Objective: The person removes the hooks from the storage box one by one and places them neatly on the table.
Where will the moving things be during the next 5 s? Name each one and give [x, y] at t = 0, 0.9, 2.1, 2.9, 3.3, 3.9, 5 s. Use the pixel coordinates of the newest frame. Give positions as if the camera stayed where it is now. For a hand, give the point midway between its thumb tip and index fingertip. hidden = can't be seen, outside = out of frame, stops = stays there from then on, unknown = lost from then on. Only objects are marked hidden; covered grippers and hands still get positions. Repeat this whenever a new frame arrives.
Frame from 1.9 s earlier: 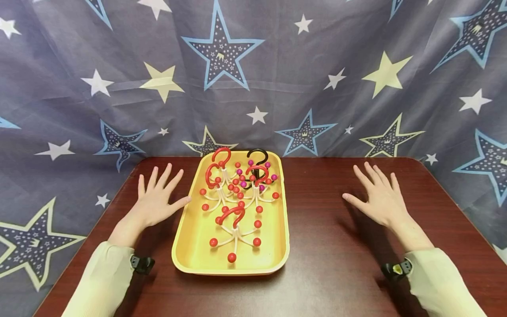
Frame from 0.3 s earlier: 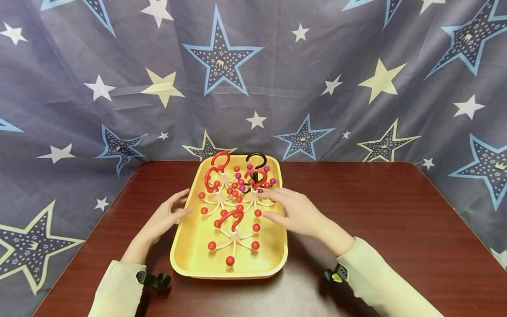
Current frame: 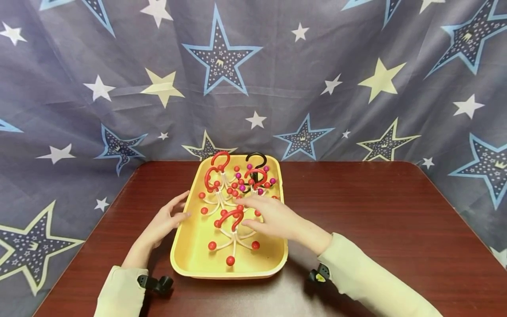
white multi-prong hanger with red hook: [234, 234] [234, 236] [284, 188] [308, 179] [303, 176] [303, 174] [302, 172]
right hand: [233, 212] [224, 213] [280, 162] [302, 156] [299, 155] [301, 154] [265, 162]

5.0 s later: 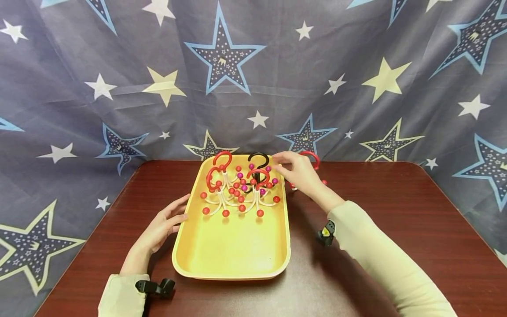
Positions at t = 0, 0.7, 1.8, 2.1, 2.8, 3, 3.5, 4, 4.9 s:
white multi-prong hanger with red hook: [257, 193] [257, 193] [261, 187] [268, 182] [300, 180] [312, 181] [334, 180] [344, 173] [344, 176]
right hand: [267, 162] [251, 172] [256, 164] [267, 158] [300, 154] [310, 155] [334, 156] [346, 149] [344, 154]

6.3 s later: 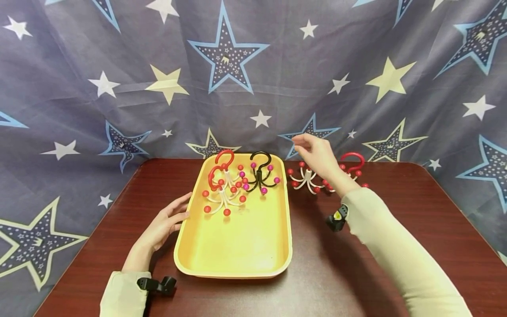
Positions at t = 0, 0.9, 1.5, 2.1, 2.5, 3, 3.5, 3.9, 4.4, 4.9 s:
black multi-prong hanger with magenta tips: [259, 174] [259, 174] [260, 173] [266, 170] [276, 164] [296, 168] [310, 181] [312, 190] stops
right hand: [288, 144] [260, 154] [258, 154] [265, 149] [278, 143] [301, 147] [313, 160] [313, 171] [313, 174] [306, 171]

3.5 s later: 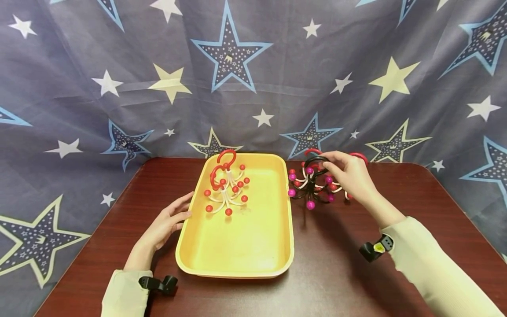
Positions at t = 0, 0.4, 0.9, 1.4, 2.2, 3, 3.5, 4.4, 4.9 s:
black multi-prong hanger with magenta tips: [311, 181] [314, 190] [313, 193] stops
white multi-prong hanger with red hook: [224, 194] [224, 194] [224, 194] [224, 194] [224, 194] [224, 194] [224, 194] [229, 189] [248, 184]
right hand: [315, 161] [315, 171] [315, 175] [307, 171] [248, 163] [210, 174] [211, 171] [219, 164] [240, 156]

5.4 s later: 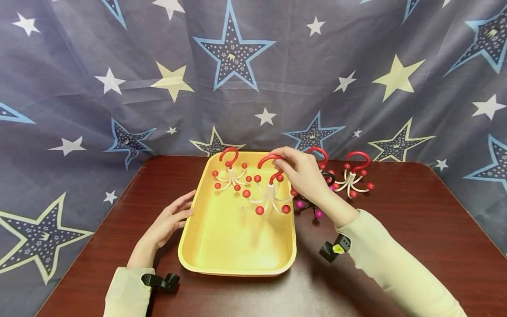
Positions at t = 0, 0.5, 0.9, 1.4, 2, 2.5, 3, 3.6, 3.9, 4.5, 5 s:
white multi-prong hanger with red hook: [271, 188] [297, 199] [315, 204] [346, 204] [361, 199] stops
right hand: [266, 158] [293, 169] [316, 175] [347, 176] [366, 170] [369, 173] [369, 177] [351, 166] [326, 158] [270, 153] [244, 153]

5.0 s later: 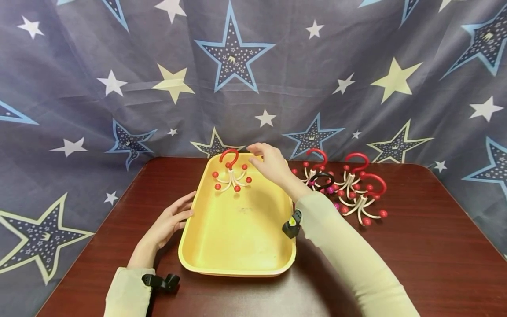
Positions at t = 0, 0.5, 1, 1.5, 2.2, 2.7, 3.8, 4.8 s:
white multi-prong hanger with red hook: [231, 173] [231, 173] [231, 174] [235, 175] [249, 177] [262, 182] [320, 208] hidden
right hand: [244, 154] [227, 152] [225, 153] [228, 154] [241, 151] [258, 155] [324, 182] unknown

